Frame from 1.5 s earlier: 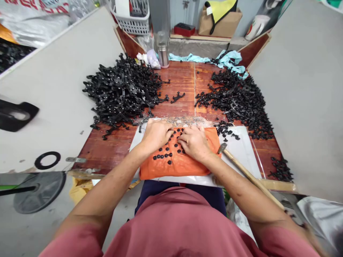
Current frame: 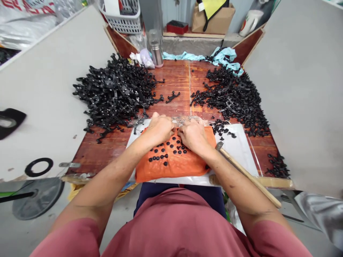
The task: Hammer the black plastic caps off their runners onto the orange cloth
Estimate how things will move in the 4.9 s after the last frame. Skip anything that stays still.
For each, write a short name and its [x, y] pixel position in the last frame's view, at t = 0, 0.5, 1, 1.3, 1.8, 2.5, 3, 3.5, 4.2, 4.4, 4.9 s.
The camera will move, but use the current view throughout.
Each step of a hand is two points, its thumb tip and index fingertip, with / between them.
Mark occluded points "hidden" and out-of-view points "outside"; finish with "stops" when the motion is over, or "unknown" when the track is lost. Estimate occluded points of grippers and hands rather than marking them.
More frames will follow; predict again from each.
batch of small black caps: [173, 145] [169, 145] [169, 144] [168, 144] [173, 145] [172, 137] [176, 139] [177, 139] [174, 143] [173, 143] [182, 141]
left hand: [171, 130]/[171, 132] [172, 125]/[171, 128] [177, 127]/[177, 129] [171, 127]/[170, 130] [167, 136]/[164, 141] [170, 150]/[168, 152] [167, 151]/[168, 152] [174, 155]/[173, 158] [171, 168]/[168, 170] [170, 173]/[167, 177] [180, 142]/[178, 144]
right hand: [179, 131]/[180, 135] [176, 132]/[177, 136] [179, 138]/[178, 141] [176, 140]/[177, 143] [176, 128]/[174, 131] [178, 146]/[181, 149] [185, 152]/[184, 153] [184, 154]/[182, 156] [185, 148]/[184, 147] [180, 152]/[181, 153] [194, 150]/[190, 146]

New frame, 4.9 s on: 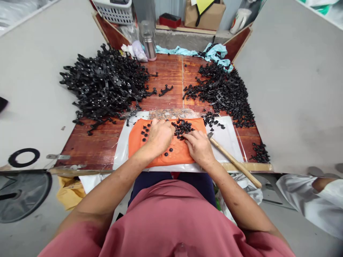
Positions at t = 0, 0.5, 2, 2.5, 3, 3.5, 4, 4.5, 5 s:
left hand: [173, 132]/[171, 135] [177, 134]/[177, 137] [180, 136]/[180, 137] [191, 136]/[188, 139] [179, 150]/[176, 153] [176, 133]/[175, 135] [174, 132]/[176, 134] [173, 129]/[171, 132] [179, 130]/[178, 132]
right hand: [187, 140]/[183, 137] [187, 142]/[184, 141] [190, 149]/[191, 150] [203, 152]/[202, 153] [198, 157]/[196, 156] [203, 153]/[199, 154] [189, 133]/[187, 134] [189, 132]/[187, 134] [187, 130]/[184, 131]

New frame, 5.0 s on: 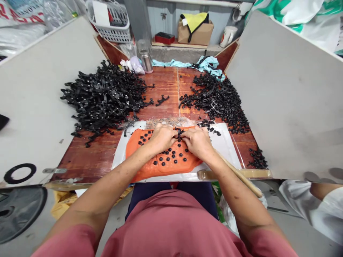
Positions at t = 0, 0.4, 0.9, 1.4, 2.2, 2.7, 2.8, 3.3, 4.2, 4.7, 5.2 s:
left hand: [175, 138]/[174, 140] [166, 130]/[167, 132] [167, 131]/[165, 135] [168, 133]/[166, 139] [169, 127]/[168, 131] [173, 127]/[171, 129] [173, 126]/[172, 129] [168, 123]/[167, 126] [177, 128]/[175, 130] [184, 135]/[183, 138] [181, 139]/[180, 142]
right hand: [183, 138]/[180, 139] [183, 137]/[183, 140] [183, 129]/[183, 130] [180, 130]/[180, 134] [176, 131]/[178, 136] [178, 125]/[176, 128] [178, 124]/[176, 127] [176, 125]/[176, 130] [183, 127]/[183, 131] [200, 132]/[197, 133] [191, 136]/[191, 140]

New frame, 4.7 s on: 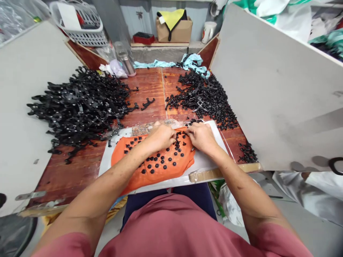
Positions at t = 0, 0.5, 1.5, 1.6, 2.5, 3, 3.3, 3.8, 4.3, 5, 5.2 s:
left hand: [173, 138]/[172, 141] [169, 142]/[169, 146] [173, 143]/[173, 145] [172, 143]/[172, 145] [166, 134]/[167, 136] [167, 133]/[166, 136] [165, 130]/[168, 131] [165, 131]/[165, 135] [174, 130]/[175, 133] [178, 129]/[176, 132] [178, 129]/[177, 133]
right hand: [189, 133]/[186, 134] [180, 138]/[181, 142] [180, 150]/[181, 153] [180, 150]/[182, 154] [177, 133]/[178, 136] [175, 131]/[176, 135] [180, 129]/[178, 131] [179, 129]/[177, 132] [190, 129]/[187, 131] [184, 131]/[184, 134] [184, 131]/[185, 134]

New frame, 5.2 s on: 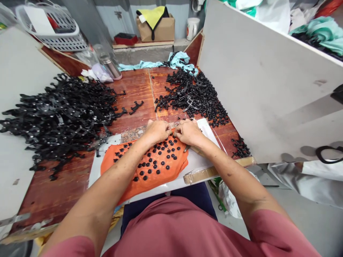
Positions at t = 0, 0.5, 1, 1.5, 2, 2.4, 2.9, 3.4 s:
batch of small black caps: [156, 156] [155, 160] [158, 155] [159, 155] [159, 148] [153, 149] [146, 152] [145, 149]
left hand: [169, 130]/[168, 134] [172, 143]/[171, 146] [157, 140]/[159, 142] [163, 138]/[163, 143] [154, 156]/[154, 161] [137, 160]/[140, 161] [125, 161]/[128, 159] [121, 179]/[122, 174]
right hand: [176, 132]/[177, 135] [180, 148]/[180, 150] [181, 137]/[181, 141] [182, 139]/[181, 140] [165, 161]/[165, 161] [156, 159]/[158, 158] [149, 162]/[151, 161] [133, 169]/[134, 168]

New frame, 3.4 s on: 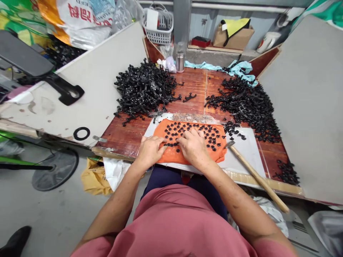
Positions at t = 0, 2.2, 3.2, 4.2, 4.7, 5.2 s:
bunch of black plastic runners: [229, 67] [229, 67] [229, 67] [234, 79] [225, 100] hidden
left hand: [166, 147]/[166, 143] [198, 106]/[197, 111] [196, 109]/[193, 113] [196, 110]/[193, 113] [193, 103]/[194, 101] [198, 108]/[199, 106]
right hand: [180, 142]/[178, 143] [240, 75]/[242, 79] [249, 72]/[251, 74] [229, 76]/[229, 79] [227, 101]/[222, 97] [260, 78]/[256, 77]

